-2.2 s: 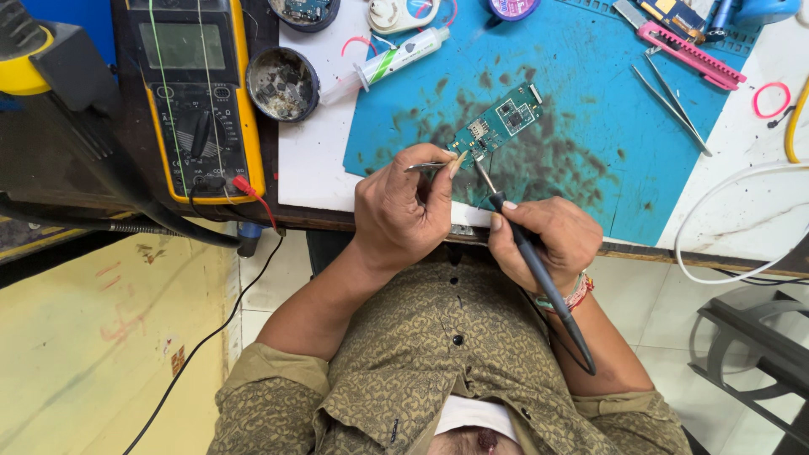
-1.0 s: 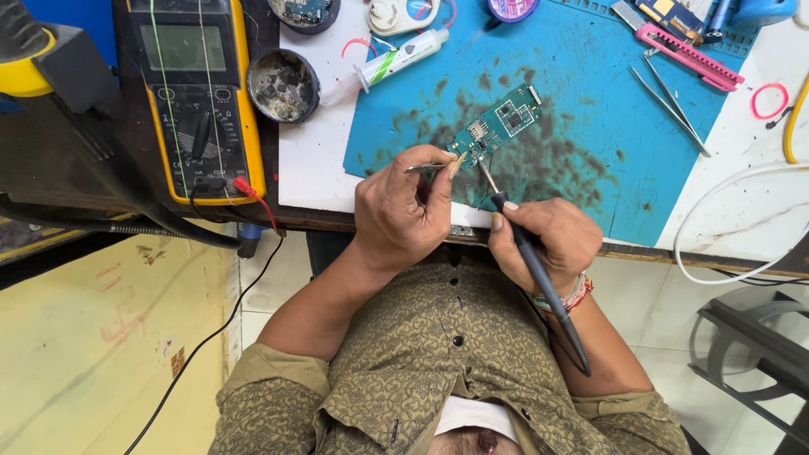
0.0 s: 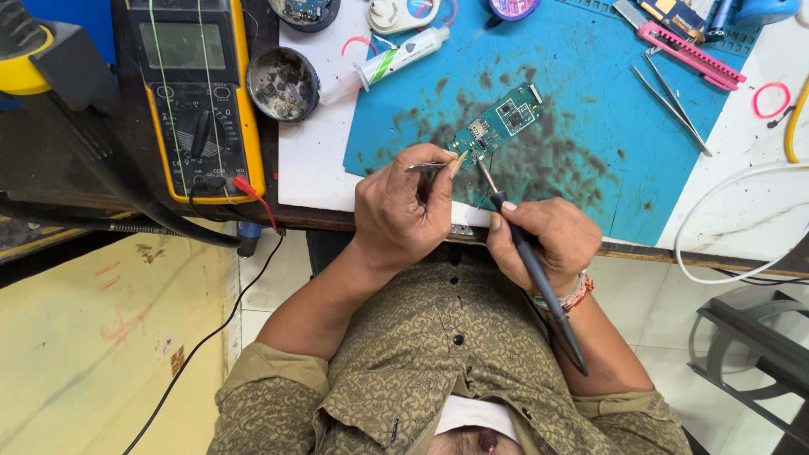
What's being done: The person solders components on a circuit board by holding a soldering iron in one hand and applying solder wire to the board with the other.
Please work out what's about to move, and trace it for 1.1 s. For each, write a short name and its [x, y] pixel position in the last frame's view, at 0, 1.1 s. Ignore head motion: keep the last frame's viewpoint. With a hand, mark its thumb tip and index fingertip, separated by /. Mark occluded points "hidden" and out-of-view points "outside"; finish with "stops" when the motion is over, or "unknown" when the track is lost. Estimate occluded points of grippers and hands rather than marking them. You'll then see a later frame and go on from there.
right hand: [498, 213]/[511, 208] [515, 211]/[529, 204]

